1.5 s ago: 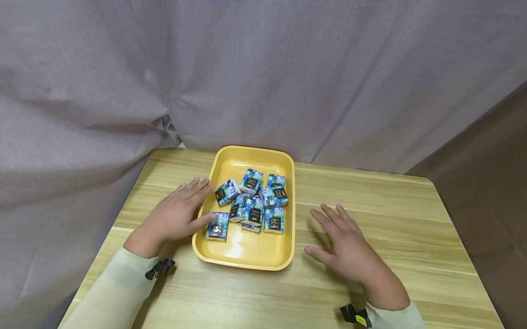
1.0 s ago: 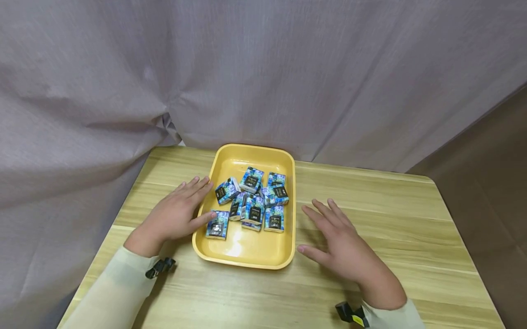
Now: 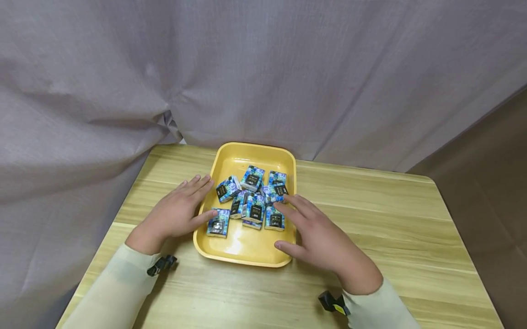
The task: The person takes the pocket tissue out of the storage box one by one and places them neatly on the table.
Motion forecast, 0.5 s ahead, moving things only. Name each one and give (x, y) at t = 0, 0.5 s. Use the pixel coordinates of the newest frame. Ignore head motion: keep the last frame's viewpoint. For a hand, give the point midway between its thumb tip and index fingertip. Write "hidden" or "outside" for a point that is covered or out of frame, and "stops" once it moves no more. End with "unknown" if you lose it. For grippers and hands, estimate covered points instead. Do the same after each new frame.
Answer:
right hand: (283, 223) (276, 215)

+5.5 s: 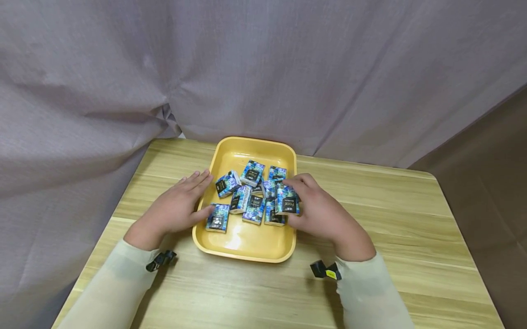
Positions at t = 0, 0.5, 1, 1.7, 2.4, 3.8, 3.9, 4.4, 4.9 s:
blue floral pocket tissue pack: (287, 201) (300, 198) (306, 195) stops
right hand: (296, 197) (308, 194) (315, 191) (318, 192) (315, 196) (316, 195) (317, 194) (315, 185) (302, 181)

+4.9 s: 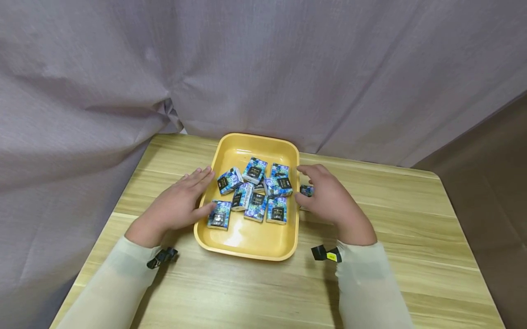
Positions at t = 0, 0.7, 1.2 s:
right hand: (305, 180) (288, 183) (285, 184)

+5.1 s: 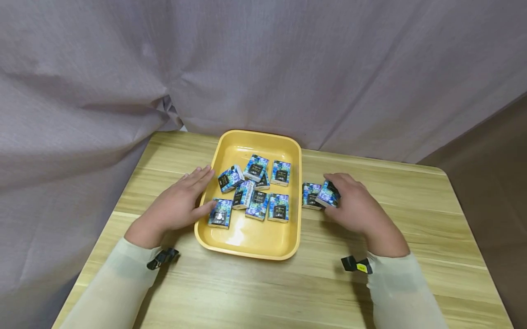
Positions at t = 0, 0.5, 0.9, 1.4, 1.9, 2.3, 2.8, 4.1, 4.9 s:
right hand: (335, 189) (336, 196) (336, 196) (336, 196) (335, 196) (334, 195) (327, 187) (292, 192) (286, 200)

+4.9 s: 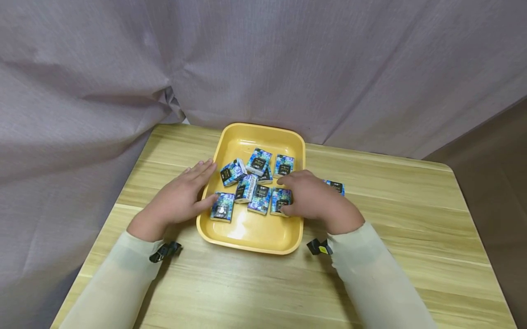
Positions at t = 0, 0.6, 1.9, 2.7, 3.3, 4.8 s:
blue floral pocket tissue pack: (282, 202) (281, 201) (281, 201) (284, 197) (290, 195) (312, 196)
right hand: (289, 195) (288, 199) (287, 198) (289, 194) (295, 193) (316, 195)

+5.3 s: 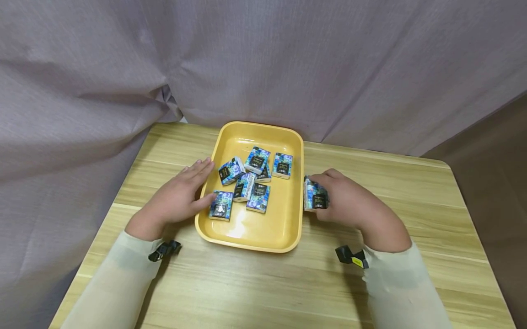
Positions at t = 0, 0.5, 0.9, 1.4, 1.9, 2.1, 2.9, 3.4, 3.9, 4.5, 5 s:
blue floral pocket tissue pack: (316, 196) (330, 198) (341, 198) (353, 198) (355, 196) (354, 196) (351, 195) (350, 194) stops
right hand: (320, 194) (334, 195) (344, 196) (357, 196) (362, 195) (359, 195) (355, 195) (354, 194) (357, 190) (340, 190) (326, 190)

